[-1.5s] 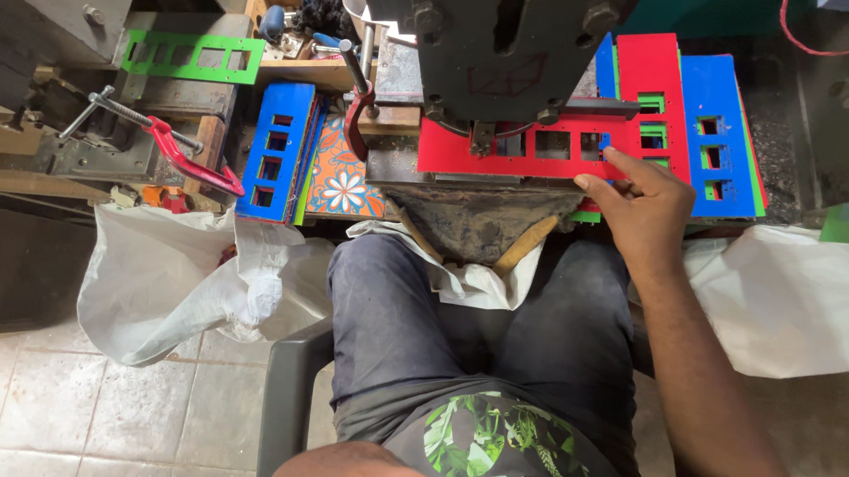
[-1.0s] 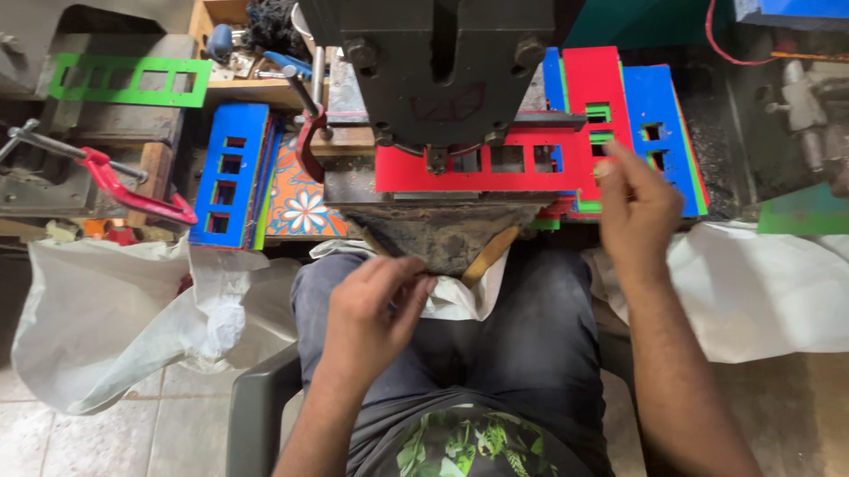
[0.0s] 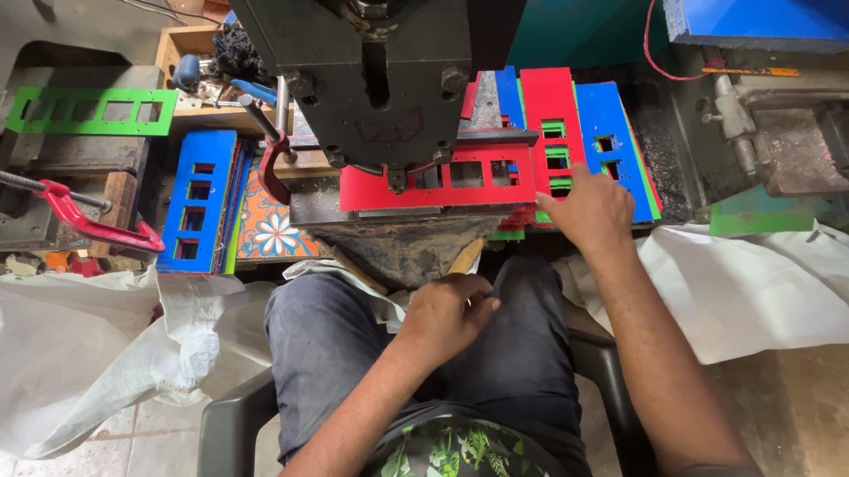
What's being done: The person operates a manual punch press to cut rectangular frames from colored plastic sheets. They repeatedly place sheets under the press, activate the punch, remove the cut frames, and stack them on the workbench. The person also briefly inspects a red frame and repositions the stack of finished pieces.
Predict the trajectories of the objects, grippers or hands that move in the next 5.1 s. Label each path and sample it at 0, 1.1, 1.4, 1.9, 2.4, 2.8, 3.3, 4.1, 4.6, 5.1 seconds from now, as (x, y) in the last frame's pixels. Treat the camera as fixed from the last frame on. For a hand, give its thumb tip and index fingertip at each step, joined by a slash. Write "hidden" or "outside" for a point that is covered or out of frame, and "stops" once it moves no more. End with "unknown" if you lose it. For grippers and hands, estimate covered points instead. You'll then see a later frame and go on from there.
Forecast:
red plastic sheet with cutouts: (438, 178) (438, 178) (443, 176) (446, 177) (506, 280) (440, 330) (418, 345) (329, 344) (286, 257) (304, 241)
red plastic sheet with cutouts: (554, 142) (579, 150) (588, 151) (667, 158) (549, 187) (476, 178) (438, 175) (443, 178) (436, 178) (431, 169)
left hand: (494, 304)/(486, 293) (490, 213)/(475, 176) (495, 216)/(476, 191) (489, 205)/(474, 196) (520, 323)/(511, 311) (474, 356)/(457, 344) (446, 372)/(427, 366) (346, 384)/(343, 370) (286, 289)/(289, 286) (284, 243)/(295, 235)
right hand: (539, 195)/(580, 176) (596, 221)/(619, 216) (642, 231)/(654, 222) (721, 227)/(732, 208) (622, 221)/(629, 194) (538, 212)/(551, 182) (495, 207)/(507, 185) (497, 208)/(512, 184) (496, 209)/(510, 184) (492, 193)/(504, 168)

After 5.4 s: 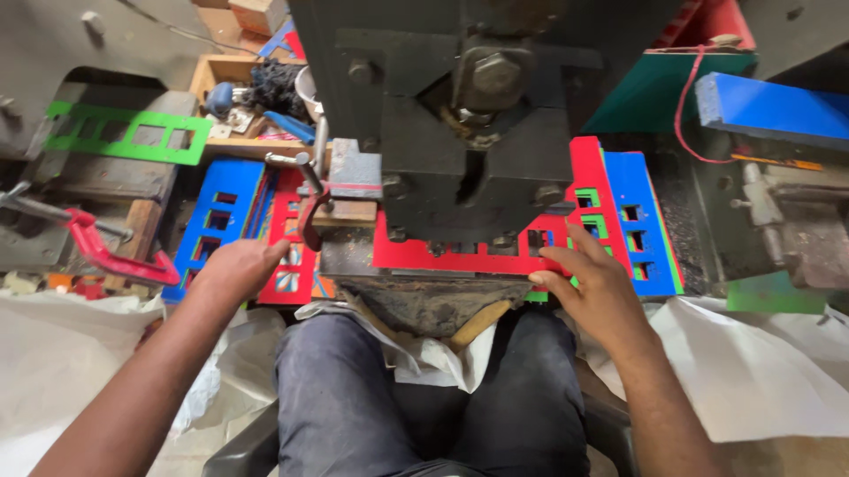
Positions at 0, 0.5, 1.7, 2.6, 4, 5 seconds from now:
red plastic sheet with cutouts: (471, 245) (476, 250) (479, 258) (514, 408) (402, 448) (264, 339)
red plastic sheet with cutouts: (593, 205) (593, 205) (674, 207) (566, 277) (469, 252) (468, 250)
left hand: (269, 259)/(278, 247) (364, 336)/(360, 321) (509, 306)/(511, 278) (525, 460)/(532, 440) outside (278, 381)/(288, 371)
right hand: (534, 281)/(544, 250) (538, 293)/(554, 246) (708, 336)/(696, 317) (663, 353)/(658, 318) (528, 309)/(530, 284) (533, 309)/(533, 278)

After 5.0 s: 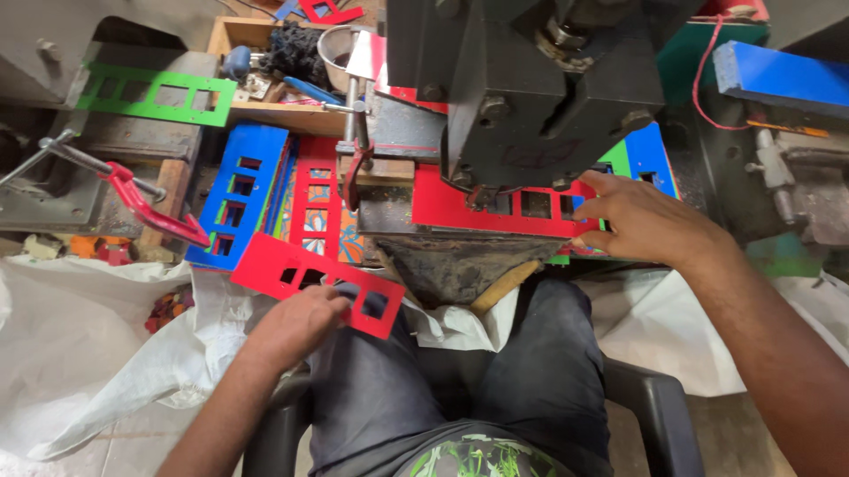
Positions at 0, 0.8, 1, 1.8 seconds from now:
red plastic sheet with cutouts: (318, 284) (314, 206) stops
left hand: (335, 322)/(344, 313) (294, 238)/(316, 229) (312, 214)/(318, 191) (425, 209)/(421, 202)
right hand: (580, 247)/(577, 221) (583, 247)/(579, 223) (584, 250)/(580, 221) (606, 222)/(609, 196)

